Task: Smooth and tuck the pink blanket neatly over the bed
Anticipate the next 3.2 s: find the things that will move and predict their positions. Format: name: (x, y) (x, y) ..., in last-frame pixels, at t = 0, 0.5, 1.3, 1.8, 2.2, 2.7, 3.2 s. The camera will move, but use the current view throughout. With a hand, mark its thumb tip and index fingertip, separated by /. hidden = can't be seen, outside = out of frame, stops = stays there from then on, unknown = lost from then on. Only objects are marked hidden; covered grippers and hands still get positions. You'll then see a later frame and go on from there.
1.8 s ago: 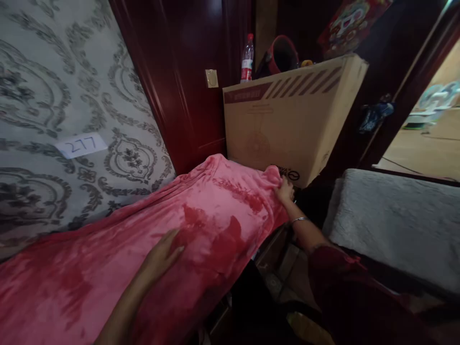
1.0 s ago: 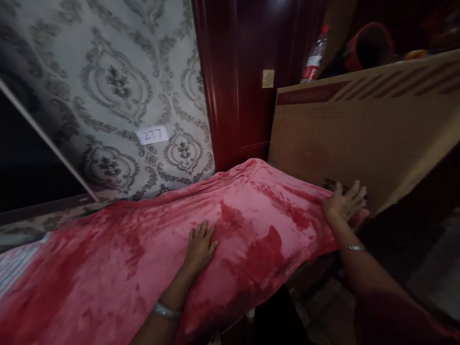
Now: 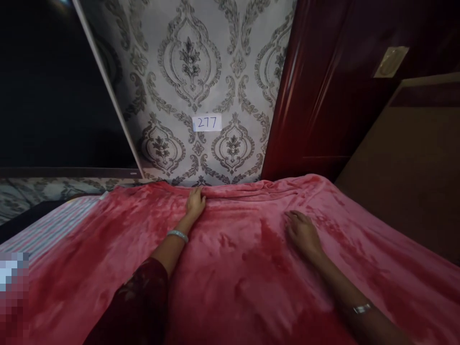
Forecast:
pink fleece blanket: (230, 254) (225, 246) (226, 241) (227, 238) (226, 236) (227, 242) (228, 245)
left hand: (203, 196)/(204, 186) (202, 184)/(205, 183) (207, 190)/(208, 189) (206, 191)/(209, 190) (201, 180)/(202, 180) (214, 195)/(214, 190) (202, 191)/(200, 190)
right hand: (286, 223)/(282, 214) (254, 186)/(251, 182) (255, 186)/(254, 184) (256, 177)/(258, 179) (254, 176)/(256, 174) (240, 196)/(238, 187) (246, 193)/(247, 187)

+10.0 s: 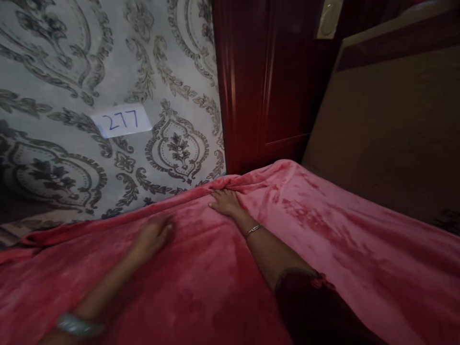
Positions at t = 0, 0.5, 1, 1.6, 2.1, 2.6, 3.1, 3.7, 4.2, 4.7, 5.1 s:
pink fleece blanket: (172, 283) (171, 251) (176, 255) (178, 267) (182, 268) (186, 268) (185, 269) stops
right hand: (209, 204)/(209, 192) (223, 185)/(218, 184) (306, 172)/(305, 166) (315, 175)/(313, 175) (267, 177)/(260, 171) (270, 189)/(270, 193) (275, 179)/(273, 181) (271, 168)/(267, 149) (277, 173)/(277, 163) (287, 170)/(284, 168) (283, 173)/(281, 171)

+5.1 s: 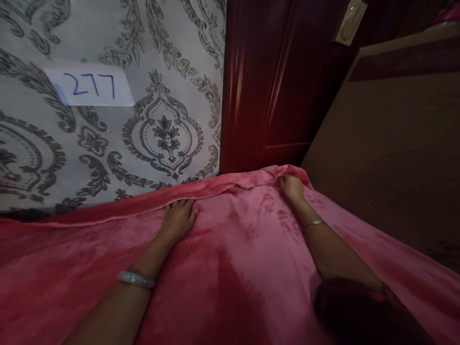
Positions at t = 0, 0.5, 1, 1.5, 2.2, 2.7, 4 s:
pink fleece blanket: (149, 285) (153, 285) (148, 285) (147, 280) (146, 280) (150, 281) (150, 273)
right hand: (279, 181)/(276, 178) (262, 187)/(260, 182) (270, 188)/(269, 181) (294, 185)/(295, 184) (290, 185)/(288, 181) (287, 187)/(288, 182) outside

